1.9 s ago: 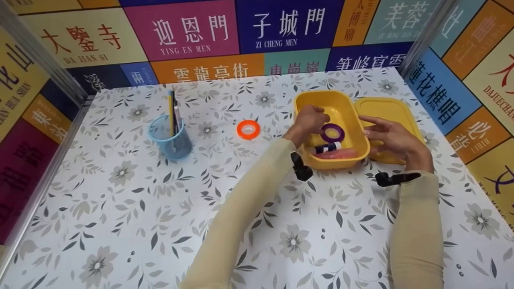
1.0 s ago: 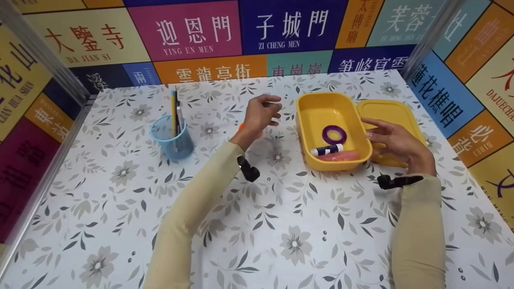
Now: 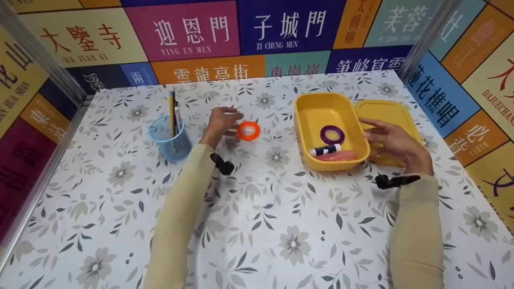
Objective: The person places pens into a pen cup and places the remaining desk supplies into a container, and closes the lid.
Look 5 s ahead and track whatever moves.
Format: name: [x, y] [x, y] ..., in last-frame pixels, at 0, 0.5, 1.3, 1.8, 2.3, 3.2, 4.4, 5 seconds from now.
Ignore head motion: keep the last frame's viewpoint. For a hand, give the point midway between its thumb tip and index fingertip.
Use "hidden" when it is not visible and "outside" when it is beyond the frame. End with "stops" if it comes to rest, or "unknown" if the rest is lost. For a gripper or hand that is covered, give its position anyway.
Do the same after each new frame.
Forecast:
orange tape roll: [248, 131] [248, 131] [250, 131] [250, 133] [249, 134] [264, 126] [303, 118] [313, 116]
left hand: [245, 111] [245, 121] [248, 126] [248, 126] [248, 125] [263, 117] [301, 108] [310, 107]

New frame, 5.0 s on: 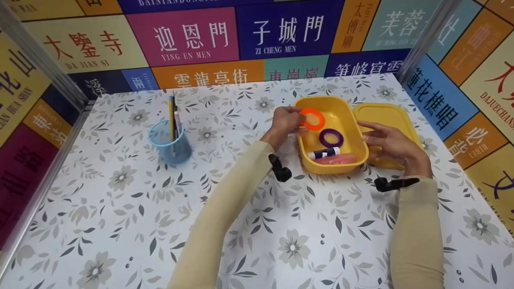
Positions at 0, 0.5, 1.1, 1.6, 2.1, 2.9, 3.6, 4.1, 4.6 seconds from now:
left hand: [308, 111] [315, 110] [312, 108] [312, 112] [312, 102] [300, 109] [299, 125] [303, 129] [304, 130]

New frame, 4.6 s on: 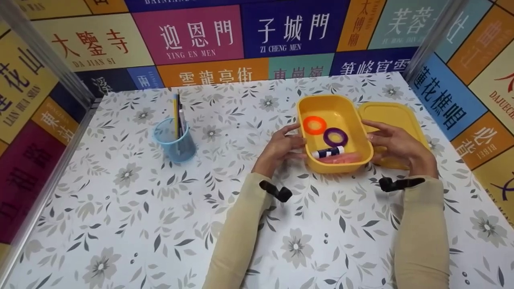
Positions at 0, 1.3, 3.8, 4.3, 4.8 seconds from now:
right hand: [369, 125] [403, 118] unknown

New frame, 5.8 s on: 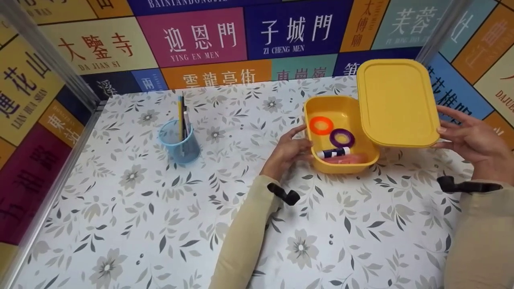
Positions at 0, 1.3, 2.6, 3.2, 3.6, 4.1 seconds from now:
yellow plastic lid: [398, 103] [346, 118] [342, 128] stops
left hand: [314, 131] [315, 130] [315, 128] [315, 128] [315, 125] [315, 116]
right hand: [439, 114] [386, 122] [377, 133] [373, 129] [373, 127] [363, 113]

